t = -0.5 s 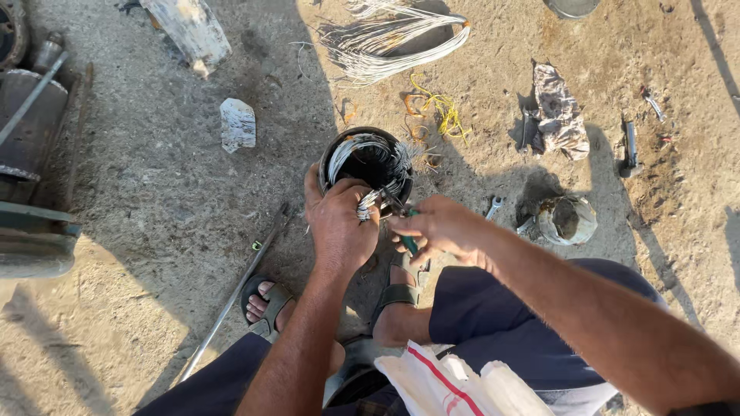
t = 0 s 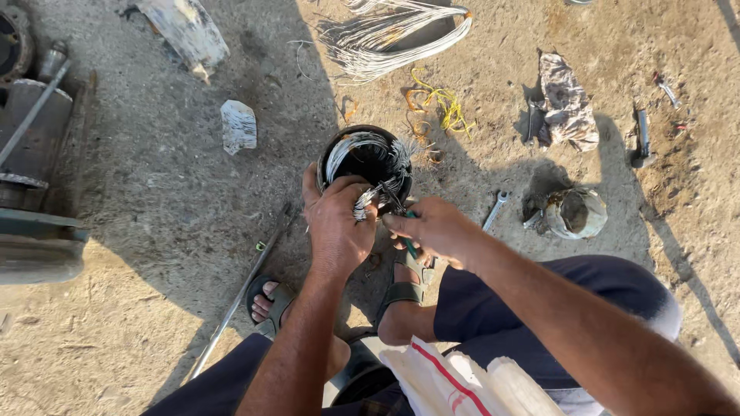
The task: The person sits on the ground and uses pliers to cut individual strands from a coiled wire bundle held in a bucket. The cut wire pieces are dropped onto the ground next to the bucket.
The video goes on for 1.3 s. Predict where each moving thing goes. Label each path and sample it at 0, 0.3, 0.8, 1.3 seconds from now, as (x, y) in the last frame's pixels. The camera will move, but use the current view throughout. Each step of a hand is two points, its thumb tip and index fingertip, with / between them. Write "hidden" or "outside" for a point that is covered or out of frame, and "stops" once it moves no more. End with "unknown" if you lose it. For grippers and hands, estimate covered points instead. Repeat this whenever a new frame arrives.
green-handled pliers: (405, 226) (400, 223) (397, 222) (437, 198)
left hand: (371, 204)/(368, 189) (370, 202)/(369, 192) (369, 200)/(365, 191) (383, 222)/(359, 188)
right hand: (382, 215)/(391, 229) (380, 212)/(393, 233) (380, 210)/(392, 227) (400, 221)/(422, 213)

